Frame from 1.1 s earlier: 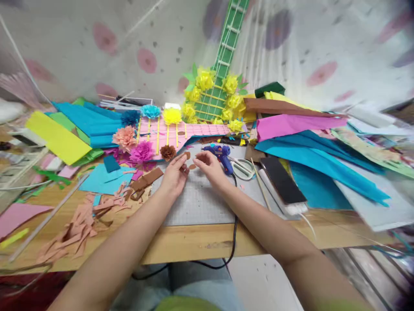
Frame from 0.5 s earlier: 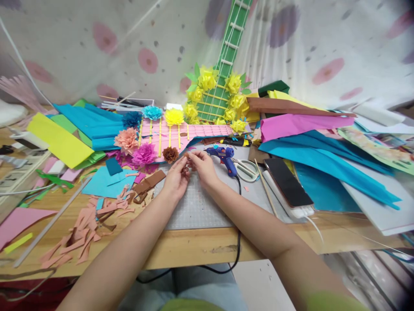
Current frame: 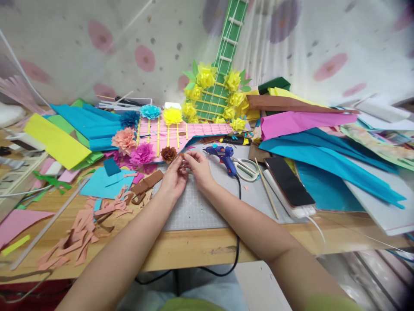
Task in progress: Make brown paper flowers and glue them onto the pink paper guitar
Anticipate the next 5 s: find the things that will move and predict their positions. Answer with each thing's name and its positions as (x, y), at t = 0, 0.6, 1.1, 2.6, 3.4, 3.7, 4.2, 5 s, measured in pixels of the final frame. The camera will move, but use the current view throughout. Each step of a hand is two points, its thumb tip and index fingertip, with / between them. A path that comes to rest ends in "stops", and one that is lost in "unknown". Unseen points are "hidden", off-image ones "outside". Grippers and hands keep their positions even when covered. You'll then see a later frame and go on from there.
small brown paper petal: (184, 162) (190, 154) (186, 158) (175, 152) (173, 150) (174, 152) (175, 152) (189, 163)
small brown paper petal: (181, 156) (179, 151) (182, 133) stops
left hand: (182, 157)/(181, 156) (183, 156)/(182, 149) (172, 152)/(170, 140) (169, 152)/(168, 146) stops
right hand: (184, 154)/(187, 155) (189, 151)/(193, 152) (187, 158)/(190, 151) (179, 152)/(178, 144) (174, 152)/(176, 144) (182, 152)/(178, 144) (180, 153)/(177, 143) (173, 152)/(176, 140)

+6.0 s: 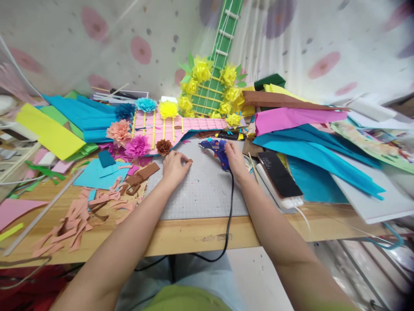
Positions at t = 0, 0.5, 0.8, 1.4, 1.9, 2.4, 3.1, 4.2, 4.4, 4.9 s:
small brown paper petal: (190, 161) (189, 161) (189, 161) (192, 162) (199, 160) (203, 161) (190, 159) stops
left hand: (190, 162)/(187, 162) (203, 166)/(195, 149) (191, 161)/(186, 159) (193, 163)/(188, 160) (198, 160)/(195, 163) (202, 160)/(199, 163) (190, 159)/(187, 162) stops
right hand: (225, 144)/(220, 144) (211, 153)/(215, 151) (214, 151)/(217, 150) (212, 152)/(215, 151) (210, 156)/(213, 150) (202, 162)/(207, 154) (215, 159)/(220, 166) (211, 162)/(214, 164) (211, 161)/(216, 164) (212, 159)/(220, 166)

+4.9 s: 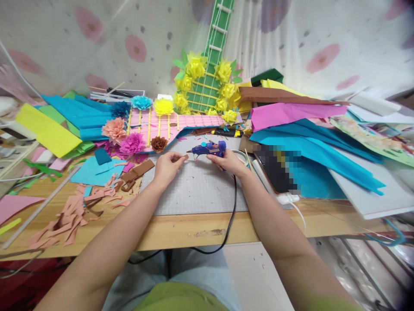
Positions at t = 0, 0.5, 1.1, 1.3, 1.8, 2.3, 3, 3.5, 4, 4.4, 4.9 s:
small brown paper petal: (186, 156) (183, 150) (137, 135) (139, 140) (151, 144) (159, 147) (168, 141) (171, 135) (164, 139) stops
left hand: (187, 157)/(184, 160) (180, 153)/(179, 153) (136, 137)/(134, 136) (139, 140)/(135, 139) (153, 150)/(149, 136) (163, 152)/(157, 137) (161, 144)/(160, 132) (165, 152)/(168, 144) (158, 147)/(163, 147) stops
right hand: (206, 156)/(214, 163) (207, 149)/(211, 156) (217, 140)/(230, 132) (199, 141)/(208, 131) (160, 143)/(159, 133) (168, 151)/(166, 141) (173, 142)/(175, 133) (172, 134)/(179, 129) (164, 137)/(168, 132) (163, 138)/(166, 134) (162, 140)/(166, 136)

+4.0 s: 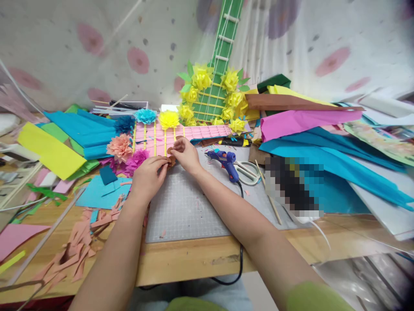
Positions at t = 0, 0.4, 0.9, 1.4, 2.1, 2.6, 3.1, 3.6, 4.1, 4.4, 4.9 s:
small brown paper petal: (179, 137) (179, 137) (179, 137) (179, 137) (179, 137) (179, 137) (179, 137) (179, 136) (178, 133) (177, 130) (177, 126)
left hand: (167, 165)/(171, 163) (167, 165)/(171, 164) (166, 165)/(169, 163) (167, 165)/(170, 163) (151, 158)/(152, 149) (126, 159)/(129, 151) (127, 158)/(131, 152) (129, 158)/(134, 152) (131, 159)/(135, 152) (132, 159)/(136, 153) (135, 159)/(138, 152)
right hand: (172, 151)/(175, 146) (171, 153)/(174, 148) (169, 155)/(174, 151) (175, 159)/(173, 149) (190, 143)/(187, 138) (179, 136)/(178, 138) (181, 137)/(174, 132) (182, 138)/(178, 140) (179, 137)/(173, 137) (180, 137)/(175, 139) (181, 126)/(176, 127)

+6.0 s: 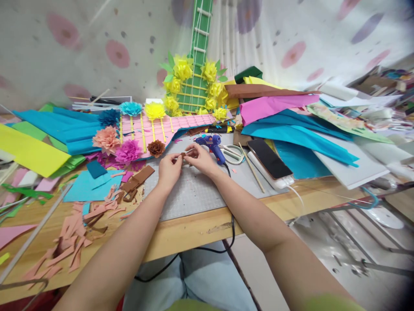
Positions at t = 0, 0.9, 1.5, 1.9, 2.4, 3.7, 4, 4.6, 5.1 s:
blue hot glue gun: (213, 143) (213, 143) (213, 143) (213, 143) (213, 143) (206, 149) (206, 149) (206, 149) (207, 144)
left hand: (182, 156)/(185, 156) (182, 161)/(179, 155) (188, 157)/(185, 157) (177, 152)/(185, 156) (184, 157)/(180, 154) (181, 156)/(176, 157) (182, 157)/(177, 158) (184, 158)/(178, 158) (187, 157)/(182, 158)
right hand: (184, 158)/(185, 151) (186, 156)/(190, 151) (184, 153)/(189, 150) (186, 154)/(189, 149) (210, 136)/(214, 127) (200, 155)/(208, 159) (200, 156)/(208, 159) (200, 155)/(208, 159) (201, 149)/(207, 156)

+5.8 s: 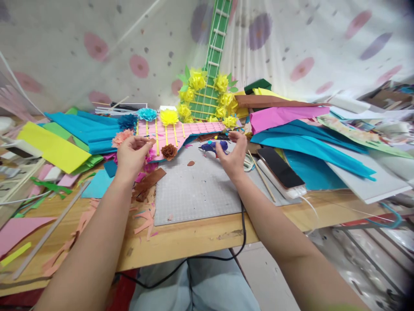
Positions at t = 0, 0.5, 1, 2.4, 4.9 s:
small brown paper petal: (153, 141) (149, 152) (160, 159) (165, 156) hidden
left hand: (155, 141)/(149, 143) (151, 150)/(139, 150) (161, 160)/(151, 157) (162, 160)/(160, 148) (186, 168)/(189, 164)
right hand: (217, 144)/(227, 132) (165, 156)/(167, 138) (168, 152)/(171, 136) (169, 152)/(170, 137) (232, 171)/(226, 167)

